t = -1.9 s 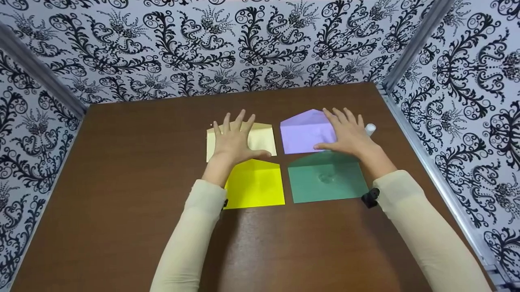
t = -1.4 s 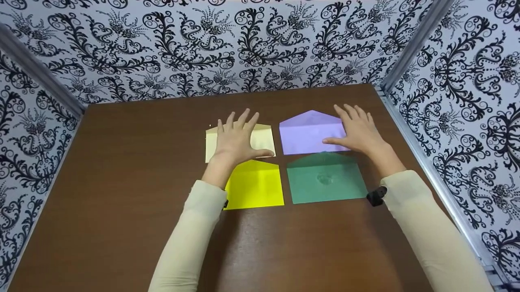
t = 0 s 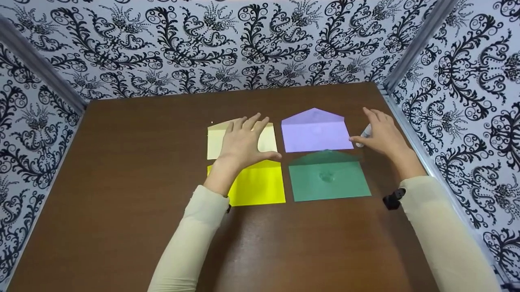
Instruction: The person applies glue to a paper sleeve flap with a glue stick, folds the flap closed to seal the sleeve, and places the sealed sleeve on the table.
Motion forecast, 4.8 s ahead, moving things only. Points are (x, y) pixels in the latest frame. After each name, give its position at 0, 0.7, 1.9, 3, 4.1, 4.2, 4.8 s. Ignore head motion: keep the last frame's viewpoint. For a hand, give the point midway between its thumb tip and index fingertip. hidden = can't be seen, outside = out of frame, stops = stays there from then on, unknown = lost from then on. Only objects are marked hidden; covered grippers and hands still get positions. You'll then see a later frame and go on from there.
white glue stick: (364, 136) (364, 136) (364, 136) (366, 136) (362, 125) (361, 123) (346, 119)
translucent glue stick cap: (371, 128) (371, 128) (371, 128) (371, 128) (368, 116) (367, 114) (350, 107)
left hand: (276, 139) (279, 143) (280, 152) (279, 157) (276, 149) (275, 148) (272, 144)
right hand: (359, 125) (365, 127) (369, 133) (367, 139) (364, 128) (363, 126) (345, 123)

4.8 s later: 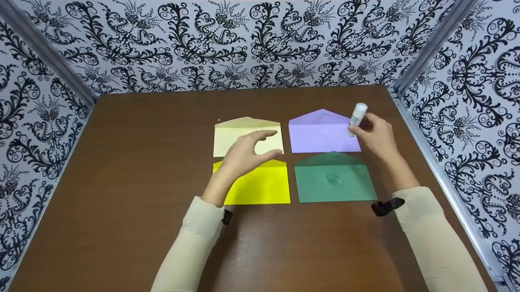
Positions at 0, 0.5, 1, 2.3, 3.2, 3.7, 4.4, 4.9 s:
white glue stick: (356, 121) (329, 129) (306, 145) (290, 165) (290, 168) (290, 167) (288, 161) (289, 159)
translucent glue stick cap: (360, 109) (331, 115) (305, 132) (275, 160) (274, 164) (274, 164) (272, 159) (271, 157)
left hand: (280, 144) (278, 142) (279, 145) (282, 162) (279, 167) (279, 167) (277, 162) (276, 160)
right hand: (354, 125) (328, 134) (305, 151) (289, 171) (290, 173) (290, 173) (289, 166) (289, 163)

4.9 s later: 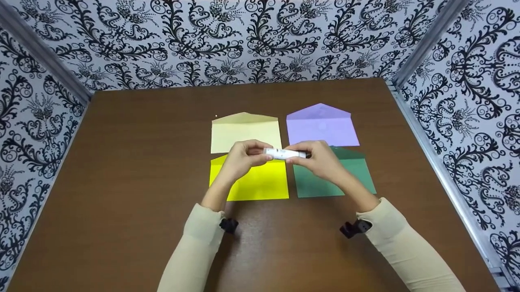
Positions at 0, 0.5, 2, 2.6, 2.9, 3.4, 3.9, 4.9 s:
white glue stick: (287, 154) hidden (355, 138) (354, 141) (353, 141) (353, 143) stops
translucent glue stick cap: (269, 152) (178, 138) (174, 149) (181, 159) (183, 162) (183, 165) (182, 165) hidden
left hand: (274, 155) (188, 141) (177, 149) (182, 157) (184, 160) (184, 166) (184, 167) (186, 159)

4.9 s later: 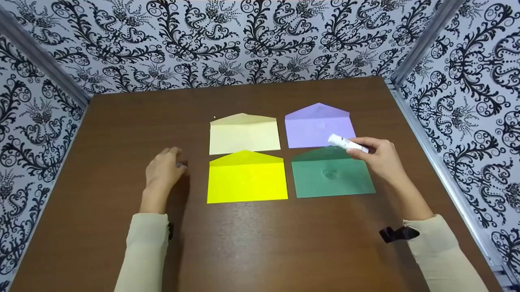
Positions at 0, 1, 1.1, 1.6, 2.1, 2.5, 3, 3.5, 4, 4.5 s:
white glue stick: (348, 144) (340, 144) (339, 144) (332, 145) (324, 148) (319, 150) (312, 151) (301, 149) (286, 151) (280, 154)
left hand: (184, 161) (200, 152) (203, 150) (218, 149) (232, 151) (242, 153) (253, 156) (262, 152) (268, 151) (274, 153)
right hand: (350, 149) (342, 148) (341, 148) (333, 149) (325, 152) (320, 153) (313, 154) (301, 153) (287, 154) (280, 157)

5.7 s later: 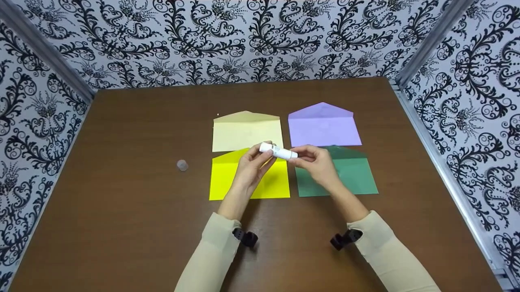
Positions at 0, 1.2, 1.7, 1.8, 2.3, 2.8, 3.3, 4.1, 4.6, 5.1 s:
left hand: (273, 149) (276, 151) (277, 150) (278, 151) stops
right hand: (292, 158) (296, 159) (296, 158) (297, 159) (298, 161) stops

